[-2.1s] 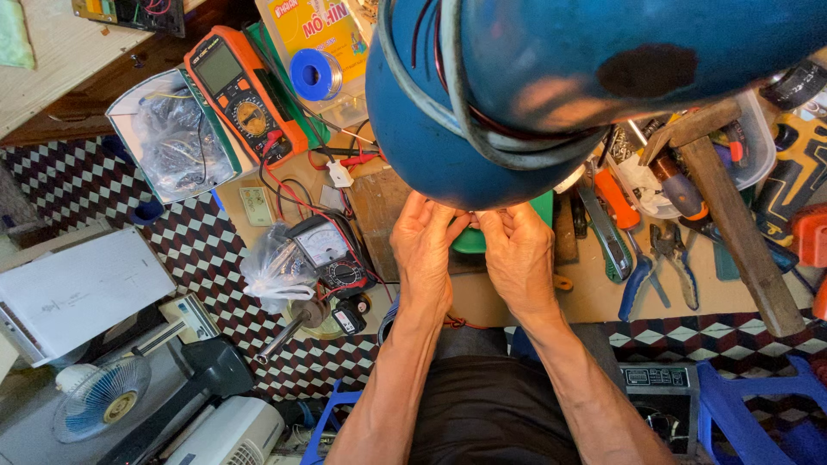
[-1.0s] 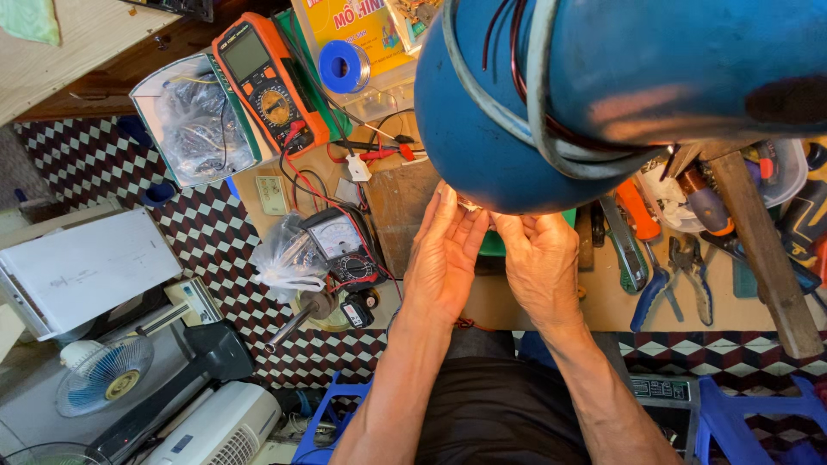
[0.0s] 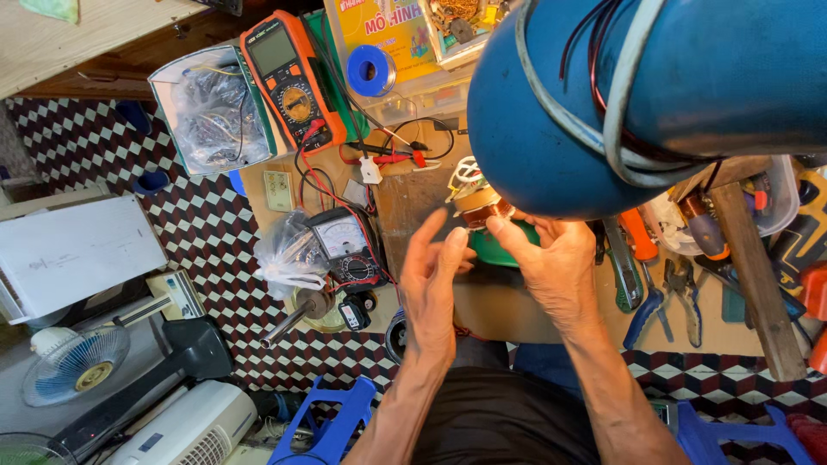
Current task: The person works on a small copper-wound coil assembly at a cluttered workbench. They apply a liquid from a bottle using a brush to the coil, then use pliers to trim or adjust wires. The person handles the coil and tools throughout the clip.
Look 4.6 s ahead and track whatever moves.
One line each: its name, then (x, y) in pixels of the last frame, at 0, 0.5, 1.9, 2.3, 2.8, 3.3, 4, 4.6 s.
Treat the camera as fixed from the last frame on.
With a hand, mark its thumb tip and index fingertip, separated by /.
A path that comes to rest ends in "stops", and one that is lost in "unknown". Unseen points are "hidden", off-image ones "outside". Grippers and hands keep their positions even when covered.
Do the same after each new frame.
copper-wound coil assembly: (477, 203) (467, 201) (483, 220) (476, 217) (483, 223) (487, 231) (481, 235) (483, 236)
left hand: (460, 237)/(444, 211) (481, 227)/(456, 175) (463, 215)/(478, 171) (512, 220)/(472, 182) (520, 230)/(483, 189) (526, 238)/(486, 197) (518, 242)/(479, 201) (520, 243)/(477, 200)
right hand: (495, 223)/(504, 188) (506, 228)/(520, 186) (508, 238)/(516, 225) (524, 223)/(532, 214) (534, 223)/(542, 217) (540, 223)/(541, 212) (532, 226)/(537, 218) (530, 233)/(532, 224)

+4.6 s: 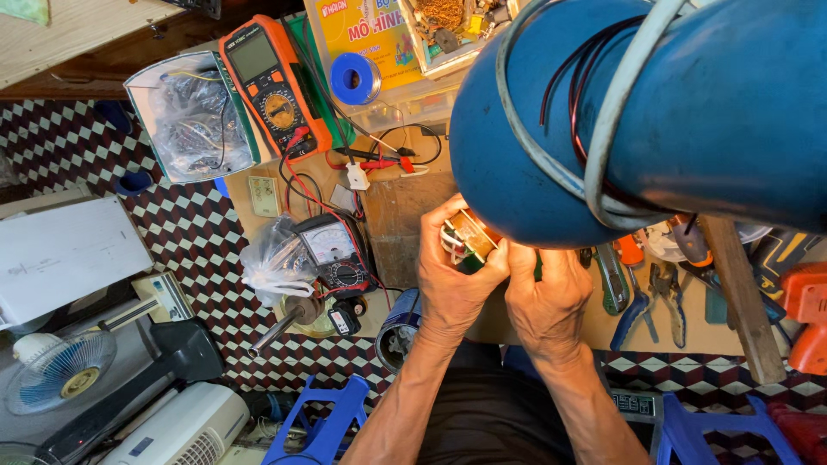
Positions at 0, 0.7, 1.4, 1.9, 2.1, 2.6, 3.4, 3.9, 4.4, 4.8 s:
copper-wound coil assembly: (472, 238) (477, 237) (465, 225) (469, 224) stops
left hand: (509, 244)/(466, 201) (514, 248)/(470, 204) (496, 233)/(465, 192) stops
right hand: (518, 234)/(521, 225) (524, 234)/(525, 226) (526, 231)/(521, 230) (508, 227)/(507, 217) (511, 223)/(507, 216) (512, 220)/(510, 207) (537, 218)/(525, 208) (524, 218)/(514, 214) (510, 213)/(509, 211) (521, 205)/(515, 209)

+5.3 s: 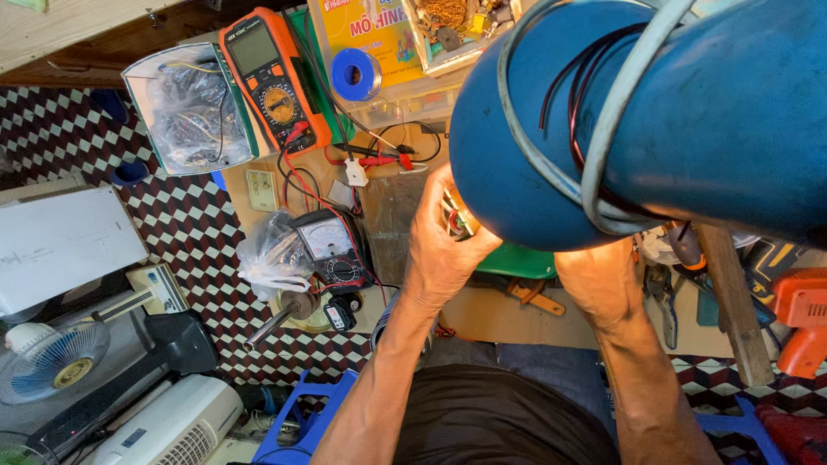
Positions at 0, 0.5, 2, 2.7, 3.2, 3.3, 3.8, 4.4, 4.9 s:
copper-wound coil assembly: (460, 214) (468, 230) (494, 240) (491, 240) (501, 231) (510, 234) (527, 239) (521, 243) (512, 243)
left hand: (509, 221)/(474, 165) (469, 209)/(467, 176) (474, 212)/(473, 180) (479, 217)/(470, 185) (475, 225)/(472, 200) (468, 217)/(479, 201) (490, 211)/(490, 197) (487, 210)/(486, 200) (491, 217)/(492, 205)
right hand: (546, 210)/(542, 188) (527, 224)/(538, 205) (523, 214)/(528, 208) (525, 216)/(535, 208) (494, 221)/(497, 198) (496, 219)/(498, 203) (493, 219)/(502, 213) (488, 228)/(502, 213) (484, 230)/(519, 213)

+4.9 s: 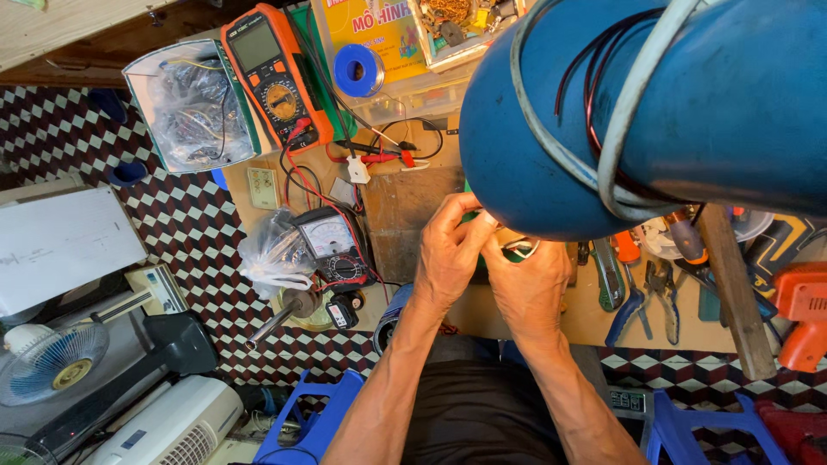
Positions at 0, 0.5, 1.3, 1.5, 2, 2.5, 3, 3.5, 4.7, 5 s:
copper-wound coil assembly: (513, 242) (504, 239) (498, 236) (497, 235) (495, 235) (500, 230) (508, 238) (505, 233) (504, 235) (514, 236)
left hand: (492, 215)/(493, 204) (484, 206)/(491, 203) (482, 204)/(491, 203) (492, 200)/(491, 200) (490, 201)/(488, 201) (483, 204)/(492, 204) (506, 242)/(502, 221) (517, 248)/(507, 227) (527, 241)/(506, 230) (534, 249)/(512, 235)
right hand: (485, 228)/(520, 212) (479, 231)/(518, 210) (473, 235)/(512, 204) (473, 235)/(512, 204) (474, 234)/(511, 202) (476, 232)/(517, 198) (471, 239)/(522, 206) (478, 238)/(526, 203) (481, 240)/(525, 206) (486, 245)/(536, 212)

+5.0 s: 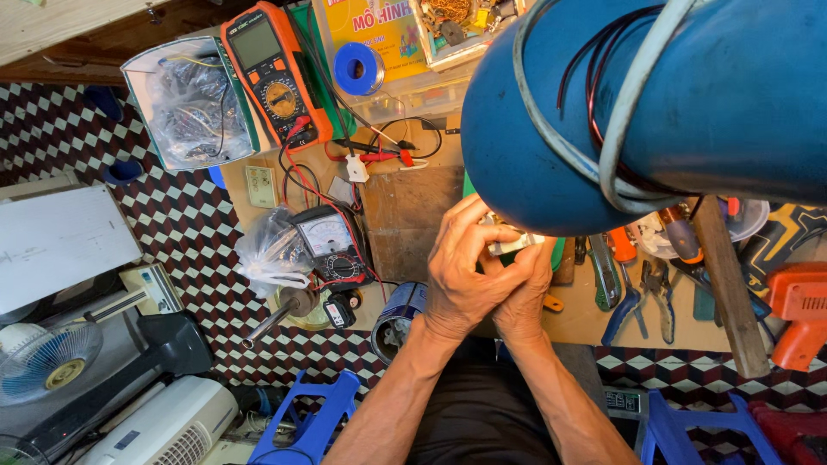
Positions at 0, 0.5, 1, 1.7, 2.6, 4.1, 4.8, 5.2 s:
copper-wound coil assembly: (510, 235) (512, 235) (514, 233) (517, 230) (509, 234) (504, 236) (499, 216) (498, 216)
left hand: (530, 248)/(508, 233) (530, 242)/(509, 231) (484, 213)/(495, 202) (480, 208)/(485, 200) (486, 226)/(492, 203) (485, 210)/(495, 193) (475, 192)/(477, 190) (475, 194)/(483, 185)
right hand: (482, 244)/(531, 212) (482, 244)/(526, 210) (479, 227)/(522, 200) (490, 225)/(522, 195) (510, 208)/(511, 192) (507, 206)/(508, 191) (494, 221)/(520, 189) (496, 220)/(521, 193)

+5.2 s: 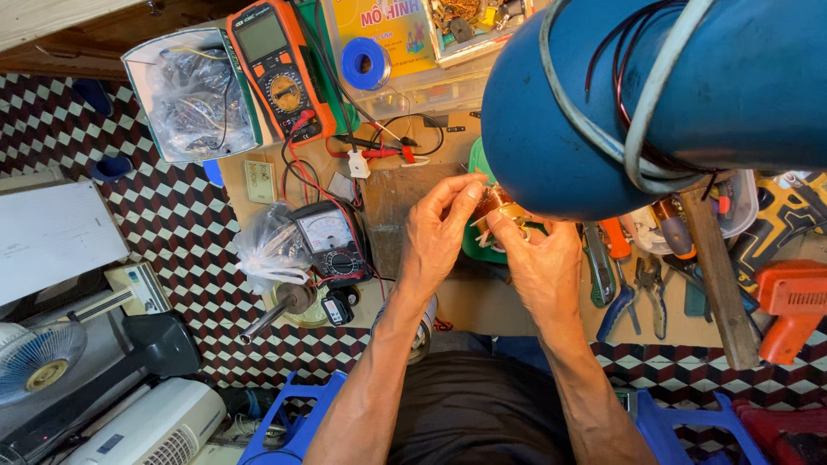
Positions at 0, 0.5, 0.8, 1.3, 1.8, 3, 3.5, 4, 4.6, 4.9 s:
copper-wound coil assembly: (496, 213) (491, 211) (500, 215) (502, 216) (504, 218) (521, 182) (521, 182) (521, 182) (521, 182) hidden
clear plastic bottle with yellow cap: hidden hidden hidden hidden hidden outside outside hidden hidden (464, 308)
left hand: (475, 190)/(482, 182) (445, 178)/(460, 179) (480, 200)/(482, 192) (488, 196)/(487, 188) (493, 198)/(490, 193) (423, 36)/outside (323, 140)/(338, 128) (321, 179)/(327, 167) outside (503, 320)/(367, 271)

